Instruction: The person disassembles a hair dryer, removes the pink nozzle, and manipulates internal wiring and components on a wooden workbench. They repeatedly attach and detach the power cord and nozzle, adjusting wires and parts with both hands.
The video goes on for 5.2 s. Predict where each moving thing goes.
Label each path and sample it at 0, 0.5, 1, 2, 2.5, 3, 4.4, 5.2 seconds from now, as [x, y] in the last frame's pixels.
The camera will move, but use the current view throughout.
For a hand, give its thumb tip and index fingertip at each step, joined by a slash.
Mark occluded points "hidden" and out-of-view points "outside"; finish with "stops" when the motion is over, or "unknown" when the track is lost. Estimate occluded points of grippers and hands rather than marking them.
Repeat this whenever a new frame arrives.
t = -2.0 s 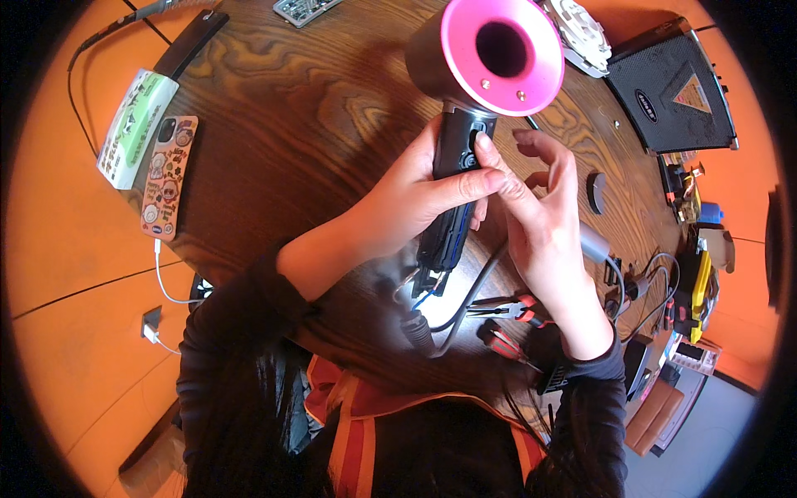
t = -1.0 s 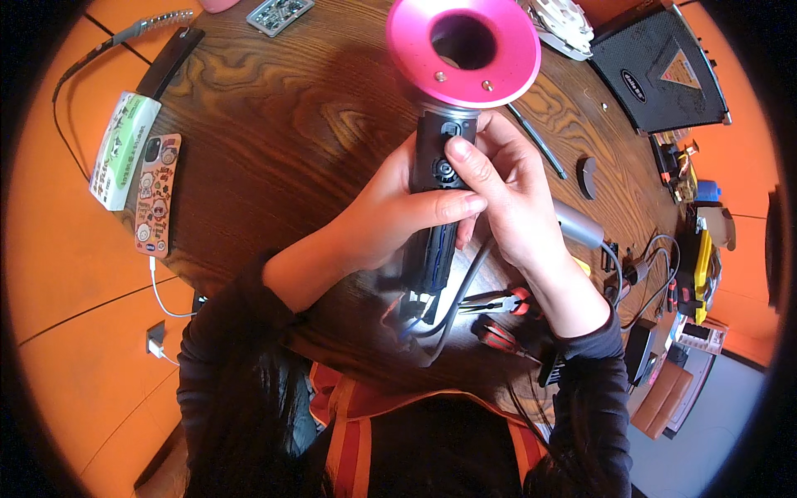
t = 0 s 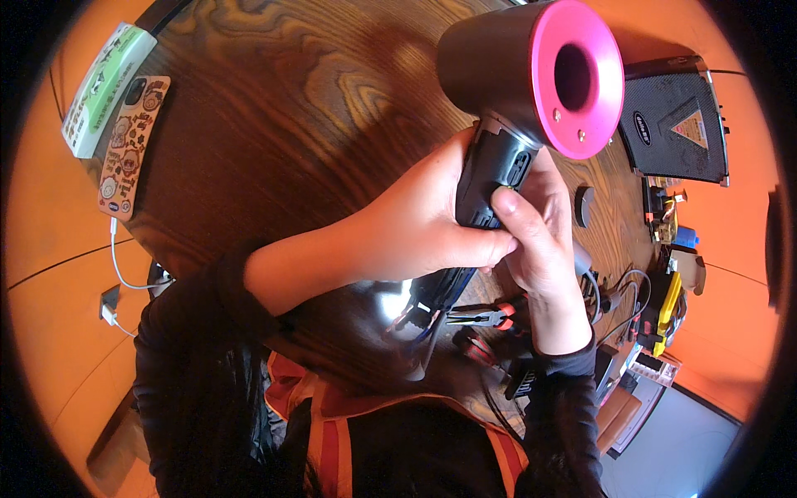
grey hair dryer with pink ring: [508, 139] [514, 148] [511, 147] [468, 116] [442, 100] [428, 93] [253, 275] [280, 257]
grey power cord: [435, 336] [436, 330] [439, 323] [449, 360] [511, 234] [518, 231] [507, 259] [517, 253]
left hand: [515, 244]/[520, 156] [506, 245]/[507, 150] [506, 237]/[497, 154] [475, 115]/[490, 138] [449, 83]/[474, 86] [426, 70]/[453, 79] [292, 277]/[275, 226] [331, 266]/[327, 214]
right hand: [494, 191]/[492, 120] [503, 191]/[489, 141] [492, 195]/[482, 148] [561, 195]/[505, 154] [451, 350]/[516, 221] [462, 308]/[511, 246] [472, 320]/[484, 300] [518, 289]/[526, 277]

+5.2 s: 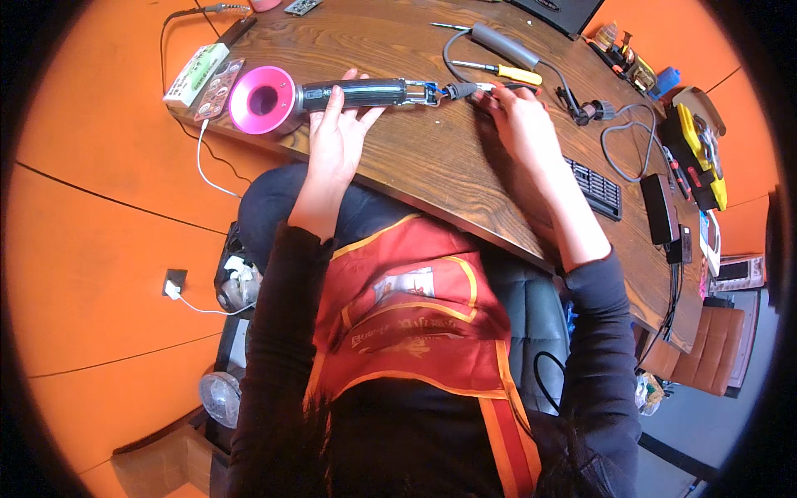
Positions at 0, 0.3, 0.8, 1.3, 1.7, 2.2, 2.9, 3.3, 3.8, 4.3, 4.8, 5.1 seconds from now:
grey hair dryer with pink ring: [309, 97] [311, 107] [359, 92] [359, 89] [368, 96] [376, 100] [392, 103] stops
grey power cord: [447, 56] [445, 50] [454, 67] [459, 70] [464, 78] [463, 80] [464, 84] stops
left hand: [336, 86]/[333, 74] [340, 101]/[332, 86] [387, 94]/[391, 88] [425, 110]/[415, 95] [423, 113]/[410, 100] [428, 115]/[419, 100] [433, 115]/[429, 106] [422, 111]/[423, 102] [420, 109]/[423, 99] [460, 136]/[431, 98] [456, 135]/[422, 102] [450, 129]/[430, 106]
right hand: [492, 105]/[494, 97] [453, 111]/[457, 73] [451, 143]/[447, 109] [484, 156]/[470, 96] [487, 152]/[468, 117] [486, 154]/[467, 127] [485, 152]/[472, 129] [487, 155]/[470, 129] [481, 155]/[475, 130] [480, 149]/[478, 129] [485, 148]/[478, 123] [492, 147]/[484, 118]

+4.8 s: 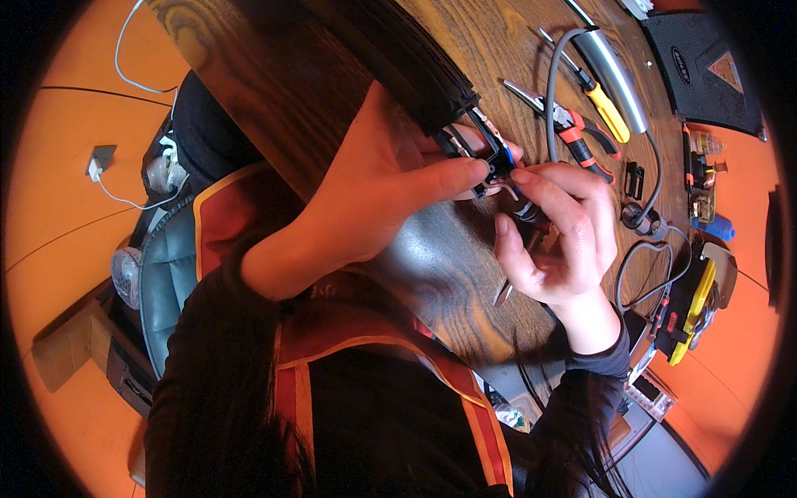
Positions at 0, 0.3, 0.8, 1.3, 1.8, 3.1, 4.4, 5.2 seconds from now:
grey hair dryer with pink ring: [398, 52] [393, 52] [393, 53] outside outside outside stops
silver handle sleeve tube: [614, 78] [614, 78] [614, 78] [614, 78] [600, 70] [706, 241] [549, 116] [513, 137]
grey power cord: [550, 100] [549, 101] [549, 104] [556, 104] [552, 92] [592, 82] [546, 309] [507, 287]
left hand: [469, 165]/[450, 71] [466, 152]/[459, 86] [472, 165]/[466, 91] [458, 177]/[443, 99] [445, 144]/[452, 90] outside [525, 144]/[593, 144] [496, 138]/[527, 148]
right hand: [499, 208]/[518, 178] [511, 213]/[533, 174] [505, 214]/[511, 177] [640, 166]/[645, 137] [627, 128]/[637, 99] [692, 325]/[722, 297] [620, 295]/[584, 254] [496, 326]/[491, 316]

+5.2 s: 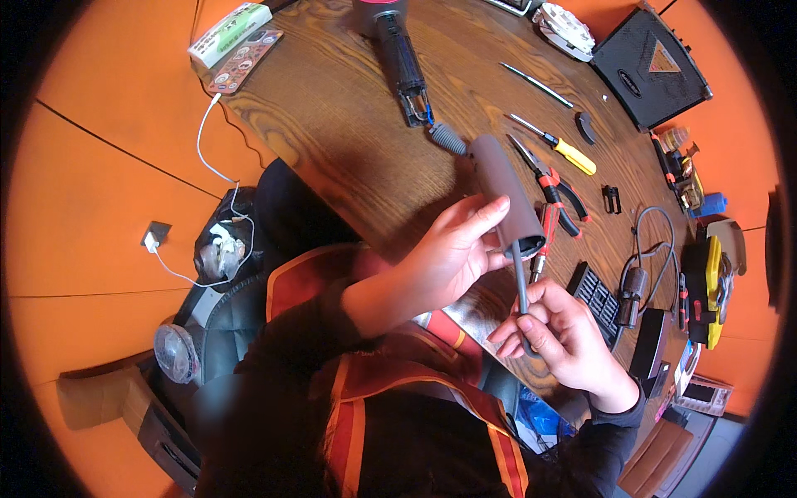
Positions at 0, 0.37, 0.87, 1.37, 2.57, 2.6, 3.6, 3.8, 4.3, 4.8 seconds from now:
grey hair dryer with pink ring: [392, 37] [392, 37] [392, 37] [392, 37] [401, 40] [402, 41] [430, 26] stops
silver handle sleeve tube: [506, 195] [469, 204] [465, 177] [458, 185] [477, 186] [480, 186] [501, 158] [488, 156] [484, 141] [484, 138]
grey power cord: [522, 289] [528, 297] [511, 296] [472, 318] [503, 300] [505, 297] [515, 269] [497, 277] [493, 273] [494, 270]
left hand: [493, 197]/[515, 199] [478, 216]/[483, 206] [454, 182]/[462, 179] [467, 190]/[467, 178] [420, 90]/[432, 93] [423, 91]/[432, 92] [456, 70]/[465, 68] [457, 83]/[465, 75] [458, 86]/[466, 75] [447, 57]/[462, 75]
right hand: [521, 317]/[516, 313] [530, 316]/[521, 317] [517, 359]/[509, 352] [487, 235]/[494, 190] [511, 218]/[499, 181] [514, 217]/[502, 181] [541, 194]/[529, 166] [507, 206]/[514, 162] [487, 199]/[505, 152] [488, 193]/[506, 150]

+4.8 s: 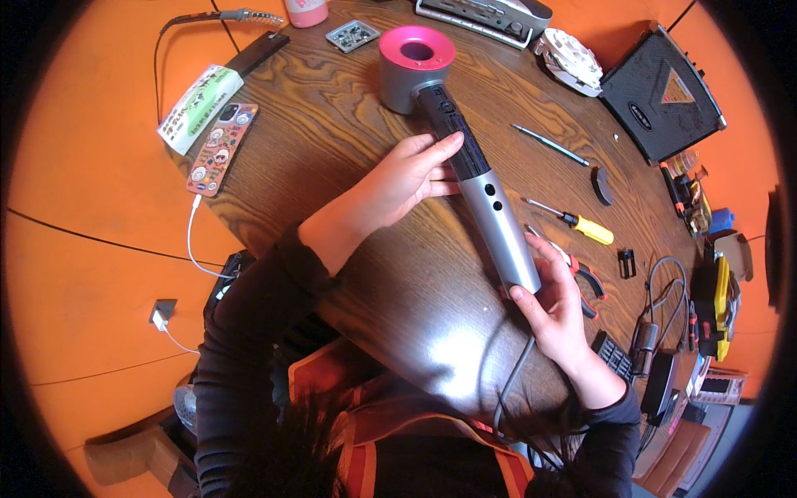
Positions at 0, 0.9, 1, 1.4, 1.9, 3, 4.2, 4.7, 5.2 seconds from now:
grey hair dryer with pink ring: [433, 100] [438, 106] [436, 107] [430, 115] [423, 120] [454, 132] [457, 146] [449, 149] [457, 177]
silver handle sleeve tube: [501, 232] [495, 224] [493, 226] [488, 231] [486, 225] [517, 211] [494, 206] [485, 224] [492, 267]
grey power cord: [513, 373] [519, 383] [518, 380] [514, 384] [519, 385] [552, 383] [565, 390] [587, 371] [598, 349]
left hand: [454, 132]/[471, 149] [448, 121]/[468, 138] [443, 114]/[461, 129] [453, 135]/[459, 140] [454, 149]/[464, 151] [392, 52]/[429, 65] [401, 75]/[443, 82] [406, 66]/[446, 84] [415, 115]/[431, 98]
right hand: [506, 294]/[523, 238] [507, 281]/[516, 227] [505, 283]/[515, 230] [498, 287]/[510, 233] [497, 273]/[511, 217] [523, 259]/[543, 205] [495, 260]/[518, 202] [472, 262]/[465, 248] [473, 301]/[467, 285]

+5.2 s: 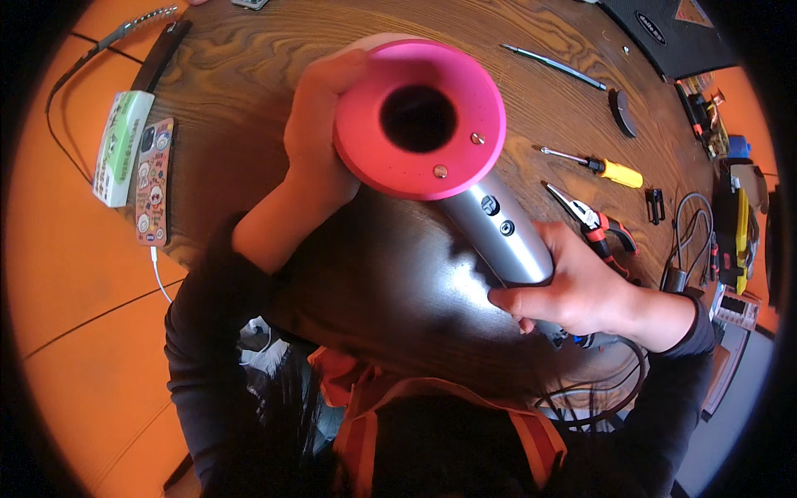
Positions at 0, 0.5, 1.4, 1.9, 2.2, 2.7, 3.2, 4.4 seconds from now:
grey hair dryer with pink ring: [446, 168] [421, 121] [387, 138] [404, 104] [423, 116] [429, 129] [389, 135] [436, 134]
silver handle sleeve tube: [508, 249] [495, 254] [425, 220] [485, 247] [503, 266] [495, 257] [469, 266] [502, 282]
grey power cord: [635, 386] [637, 440] [542, 392] [600, 412] [600, 415] [583, 412] [559, 383] [593, 395]
left hand: [361, 68]/[380, 35] [310, 16]/[399, 30] [356, 125]/outside [416, 108]/[340, 17] [429, 120]/[347, 15] [428, 141]/[357, 22] [374, 139]/[301, 27] [435, 145]/[360, 19]
right hand: [490, 303]/[479, 271] [494, 309]/[473, 273] [401, 260]/[408, 227] [476, 285]/[466, 248] [496, 319]/[492, 262] [501, 315]/[528, 282] [684, 248]/[685, 241] [679, 227]/[677, 227]

